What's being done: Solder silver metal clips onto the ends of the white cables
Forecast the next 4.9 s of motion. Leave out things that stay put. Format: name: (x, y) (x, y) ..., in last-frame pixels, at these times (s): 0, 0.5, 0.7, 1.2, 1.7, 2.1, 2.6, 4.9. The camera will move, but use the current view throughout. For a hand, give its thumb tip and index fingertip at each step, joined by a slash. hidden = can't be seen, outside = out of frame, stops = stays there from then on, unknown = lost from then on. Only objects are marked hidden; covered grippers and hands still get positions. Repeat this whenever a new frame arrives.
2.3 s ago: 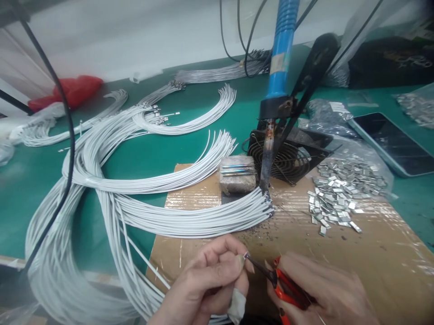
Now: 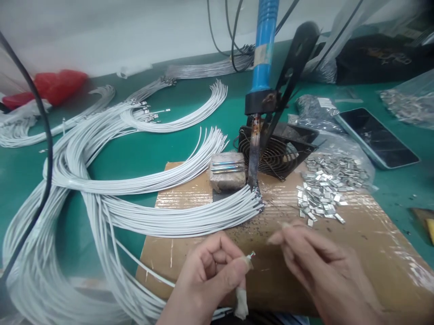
white cable: (249, 257) (248, 254) (245, 250) (230, 259) (227, 266) (234, 264) (244, 240) (218, 245)
thin solder wire: hidden (327, 256) (301, 271) (306, 280) (316, 275) (327, 271) (302, 277) (368, 251)
left hand: (257, 253)/(241, 270) (256, 250)/(242, 267) (254, 246)/(239, 267) (262, 250)/(237, 264) (261, 260)/(237, 267) (269, 249)/(246, 270) (257, 231)/(244, 247) (246, 224)/(235, 234)
right hand: (284, 232)/(276, 246) (280, 233)/(275, 243) (264, 243)/(251, 242) (254, 255)/(248, 264) (252, 261)/(256, 281) (258, 253)/(263, 271) (268, 243)/(254, 252) (299, 228)/(310, 222)

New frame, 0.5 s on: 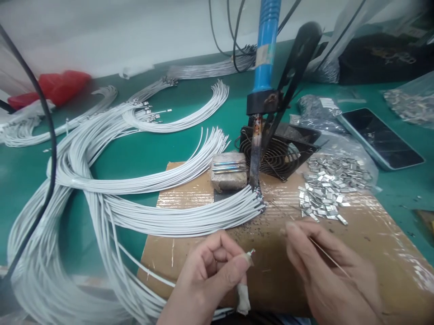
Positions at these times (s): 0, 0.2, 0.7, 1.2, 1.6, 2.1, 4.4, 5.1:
white cable: (249, 255) (246, 251) (230, 260) (227, 267) (235, 264) (244, 241) (219, 246) (223, 245)
thin solder wire: (329, 257) (302, 272) (307, 281) (318, 276) (328, 271) (303, 278) (371, 252) (304, 256)
silver metal clip: hidden hidden hidden hidden hidden hidden (305, 226) (252, 238)
left hand: (257, 250)/(242, 268) (255, 246)/(240, 267) (262, 250)/(238, 264) (262, 260)/(238, 268) (270, 249)/(247, 271) (258, 231)/(244, 248) (247, 224)/(235, 234) (250, 227)/(238, 238)
right hand: (281, 234)/(276, 244) (265, 243)/(252, 242) (254, 256)/(249, 264) (253, 261)/(257, 281) (259, 253)/(264, 271) (269, 244)/(255, 252) (301, 228)/(311, 223) (253, 234)/(252, 248)

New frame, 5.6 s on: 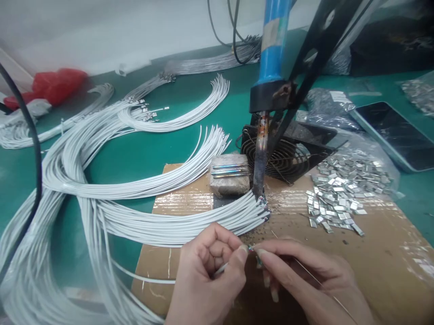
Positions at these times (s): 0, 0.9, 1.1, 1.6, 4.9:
white cable: (224, 267) (224, 271) (224, 271) (220, 268) (232, 215)
thin solder wire: (320, 284) (323, 292) (323, 293) (324, 275) hidden
silver metal clip: (258, 258) (257, 257) (257, 256) (263, 248) hidden
left hand: (258, 245)/(240, 257) (257, 249)/(242, 260) (258, 250)/(243, 261) (256, 248)/(243, 257) (258, 203)/(249, 211)

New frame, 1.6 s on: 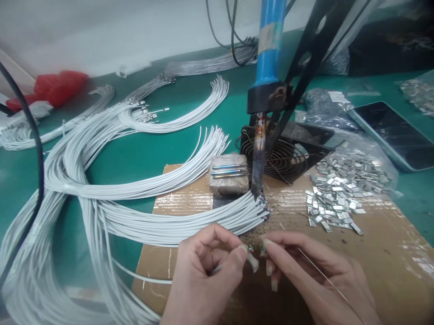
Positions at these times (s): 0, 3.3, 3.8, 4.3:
white cable: (220, 267) (231, 215) stops
left hand: (254, 247)/(242, 256) (256, 202)/(248, 210) (253, 200)/(245, 209) (253, 202)/(247, 209)

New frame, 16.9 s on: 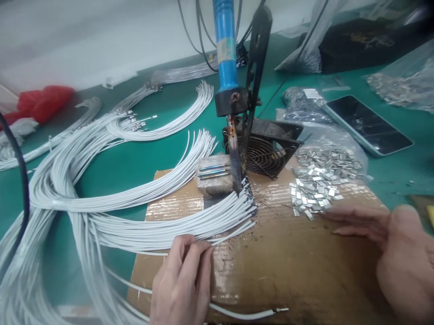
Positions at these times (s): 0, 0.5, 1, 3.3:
white cable: (227, 237) (231, 238) (237, 240) (241, 276)
thin solder wire: hidden (402, 267) (364, 269) hidden
silver metal clip: hidden (305, 215) hidden (299, 232)

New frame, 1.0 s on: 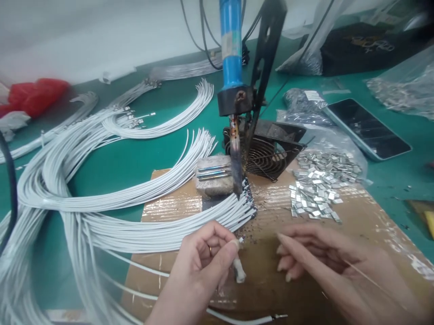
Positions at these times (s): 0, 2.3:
white cable: (236, 244) (240, 281)
left hand: (245, 236)/(235, 253) (247, 275)/(244, 309)

